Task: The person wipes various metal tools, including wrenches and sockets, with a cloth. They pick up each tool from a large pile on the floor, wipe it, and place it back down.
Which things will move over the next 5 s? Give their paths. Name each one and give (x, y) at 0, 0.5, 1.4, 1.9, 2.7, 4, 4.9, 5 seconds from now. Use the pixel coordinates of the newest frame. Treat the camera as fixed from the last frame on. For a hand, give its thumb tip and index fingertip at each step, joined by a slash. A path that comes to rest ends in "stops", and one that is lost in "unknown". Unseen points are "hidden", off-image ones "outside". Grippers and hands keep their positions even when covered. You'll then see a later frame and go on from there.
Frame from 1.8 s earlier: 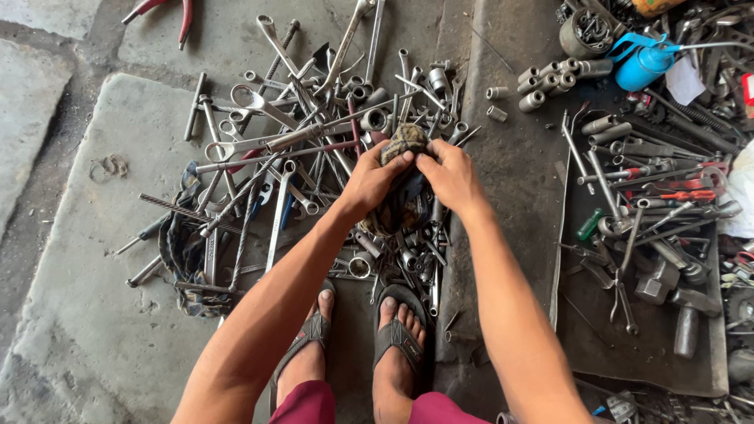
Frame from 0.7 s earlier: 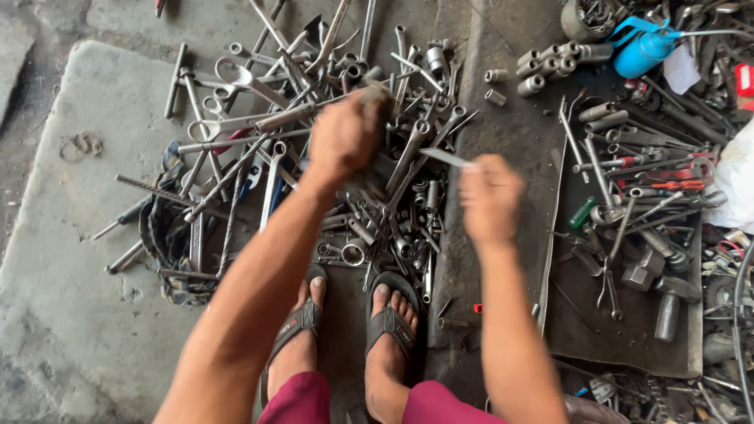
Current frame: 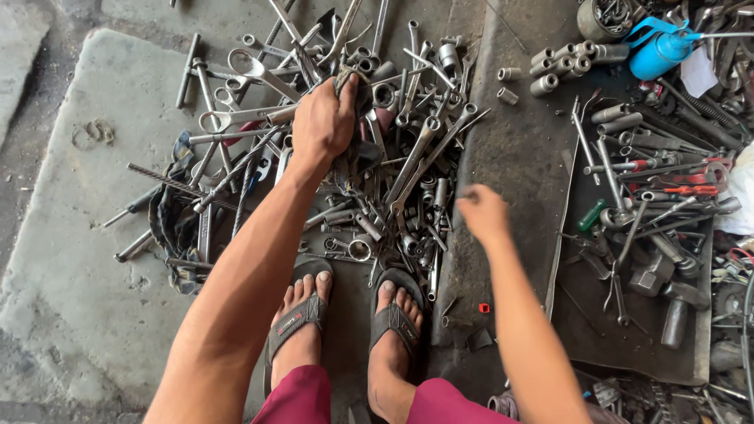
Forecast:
dirty checked cloth rag: (356, 118) (350, 121) (344, 127) (359, 127) (362, 132) (405, 152) (425, 121) (418, 122)
large L-shaped hex key: hidden hidden hidden (445, 144) (393, 163) (420, 152) (445, 139) (448, 137)
left hand: (352, 76)/(344, 99) (351, 77)/(345, 104) (340, 82)/(338, 100) (329, 81)/(359, 93) (339, 84)/(353, 116) (407, 128)/(407, 131) (436, 120)/(423, 122) (421, 123)/(408, 124)
right hand: (466, 199)/(471, 192) (452, 210)/(448, 189) (436, 239)/(440, 236) (451, 156)/(444, 165) (391, 183)/(380, 185) (434, 145)/(434, 171) (436, 145)/(425, 167) (470, 137)/(459, 169)

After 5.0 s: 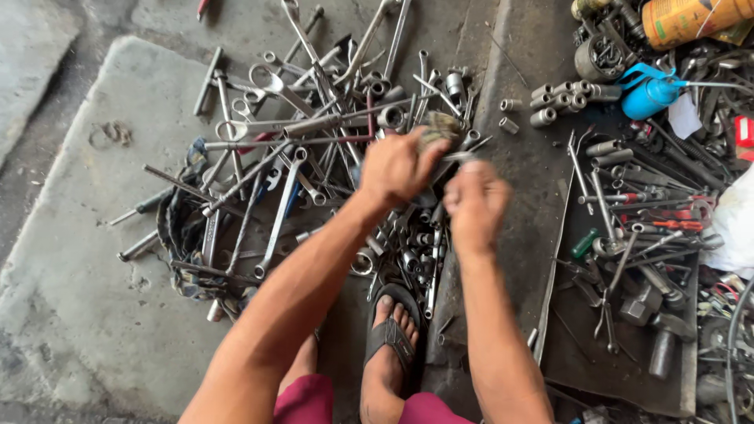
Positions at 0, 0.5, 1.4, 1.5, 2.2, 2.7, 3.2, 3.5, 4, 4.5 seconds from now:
dirty checked cloth rag: (434, 141) (350, 151) (348, 142) (348, 144) (406, 149) (398, 138) (395, 154) (388, 160) (362, 139) (376, 158)
large L-shaped hex key: (462, 157) (510, 207) (593, 293) stops
L-shaped hex key: hidden hidden hidden hidden hidden (426, 170) (434, 156) (439, 148) (410, 179) (387, 189)
left hand: (437, 142)/(423, 143) (347, 114)/(337, 135) (313, 100)/(343, 117) (309, 99)/(340, 116) (410, 124)/(405, 156) (389, 146)/(403, 137) (386, 132)/(404, 147) (405, 155)/(393, 163) (373, 126)/(370, 129) (378, 132)/(376, 150)
right hand: (483, 157)/(471, 186) (670, 257)/(648, 270) (440, 254)/(441, 244) (440, 253)/(441, 244) (407, 163)/(403, 171) (451, 171)/(447, 171) (393, 189)/(392, 172) (439, 152)/(440, 141) (428, 179)/(436, 196) (393, 195)/(390, 215)

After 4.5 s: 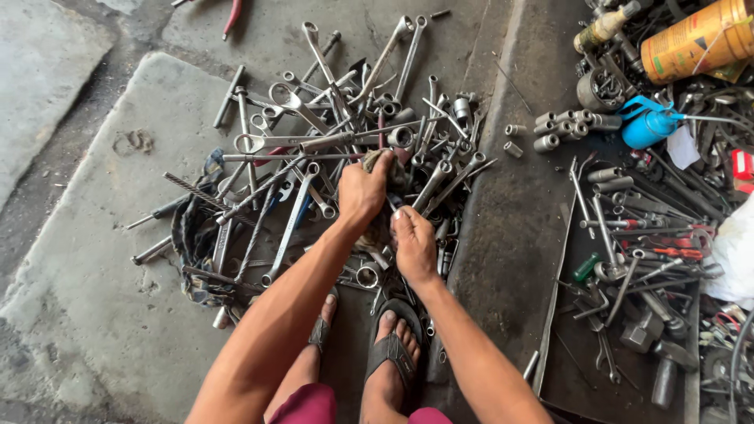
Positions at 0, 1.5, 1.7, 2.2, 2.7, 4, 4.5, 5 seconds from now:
dirty checked cloth rag: (384, 177) (350, 174) (351, 170) (380, 178) (396, 204) (393, 185) (381, 190) (365, 188)
left hand: (386, 152)/(384, 169) (337, 133)/(331, 145) (337, 133)/(333, 151) (377, 148)/(384, 153) (416, 201)/(417, 188) (393, 169)/(400, 171) (360, 161)/(384, 171) (365, 165)/(377, 169)
right hand: (399, 211)/(396, 231) (455, 238)/(459, 233) (463, 238)/(465, 238) (425, 182)/(424, 176) (413, 194)/(409, 192) (406, 184)/(407, 171) (406, 198)/(397, 192) (406, 201)/(411, 196)

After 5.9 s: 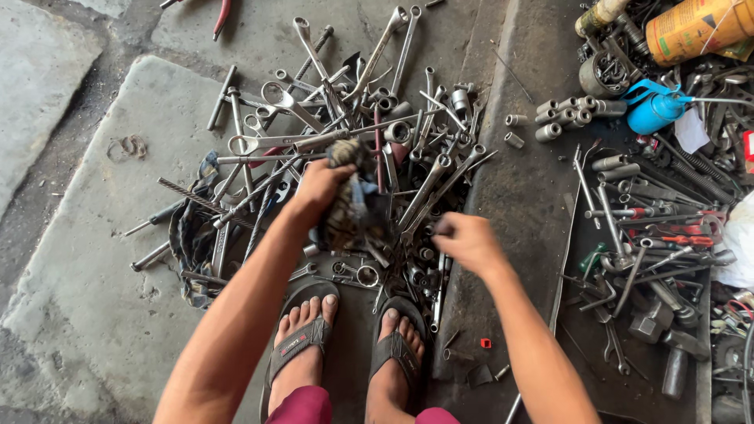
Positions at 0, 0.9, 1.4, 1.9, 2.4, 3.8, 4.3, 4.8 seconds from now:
dirty checked cloth rag: (350, 198) (339, 150) (363, 139) (385, 154) (404, 171) (374, 192) (387, 183) (382, 172)
slim open-ended wrench: (478, 163) (480, 154) (426, 153) hidden hidden (401, 175) (407, 185) (412, 194)
left hand: (353, 168)/(358, 174) (294, 122)/(342, 131) (357, 125)/(366, 118) (363, 130)/(373, 150) (385, 144)/(390, 168) (351, 158)/(377, 168) (391, 169)/(383, 182) (374, 166)/(374, 167)
right hand: (443, 242)/(444, 235) (468, 171)/(472, 167) (435, 162)/(430, 160) (379, 182)/(381, 191) (403, 207)/(399, 211) (388, 189)/(393, 193) (406, 197)/(412, 195) (387, 226)/(389, 224)

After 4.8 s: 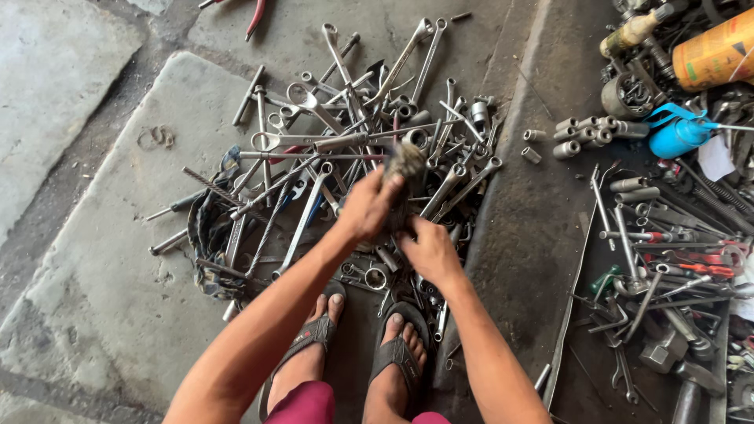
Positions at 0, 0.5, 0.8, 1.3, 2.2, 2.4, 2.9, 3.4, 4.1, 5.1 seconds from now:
dirty checked cloth rag: (403, 179) (372, 192) (360, 192) (361, 193) (369, 194) (367, 193) (369, 187) (397, 201) (353, 170) (362, 170)
long combination wrench: (443, 318) (443, 318) (443, 318) (443, 318) (443, 318) (440, 304) (481, 224) (380, 167) (419, 232) (441, 212)
left hand: (396, 172)/(395, 174) (364, 156)/(365, 174) (346, 146)/(350, 162) (348, 145)/(359, 161) (355, 146)/(369, 163) (355, 148)/(367, 165) (356, 148)/(364, 166) (404, 177)/(402, 189) (356, 126)/(350, 144) (368, 126)/(371, 146)
right hand: (403, 233)/(404, 231) (422, 232)/(421, 232) (580, 255)/(582, 259) (484, 229)/(486, 217) (456, 253)/(466, 254) (452, 252)/(459, 250) (507, 211)/(515, 216) (390, 229)/(390, 221) (413, 279)/(407, 284) (428, 154)/(437, 141)

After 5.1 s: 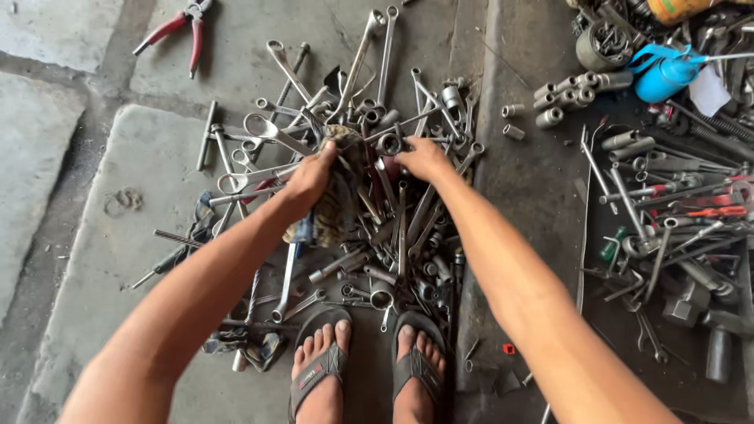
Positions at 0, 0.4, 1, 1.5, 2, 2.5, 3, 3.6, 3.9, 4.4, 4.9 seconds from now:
dirty checked cloth rag: (332, 188) (366, 188) (382, 188) (390, 188) (378, 178) (405, 188) (420, 210) (402, 236) (363, 214) (361, 134) (404, 152)
T-handle socket wrench: hidden (435, 116) (368, 163) (397, 164) (397, 222) (423, 161) (453, 179) (548, 198) (595, 419) (595, 419) hidden
left hand: (328, 143)/(338, 161) (338, 144)/(377, 151) (376, 148)/(384, 148) (396, 171)/(395, 174) (376, 132)/(377, 143) (417, 192)/(408, 182) (437, 231)/(424, 212) (422, 247)/(409, 228) (378, 215)/(368, 211) (382, 120)/(371, 116) (392, 110)/(405, 97)
right hand: (401, 156)/(409, 139) (457, 107)/(453, 105) (398, 206)/(399, 206) (406, 230)/(410, 235) (405, 238)/(426, 253) (405, 231)/(420, 238) (449, 180)/(439, 190) (554, 176)/(542, 177) (662, 296)/(656, 299) (507, 206)/(506, 199) (408, 141)/(394, 136)

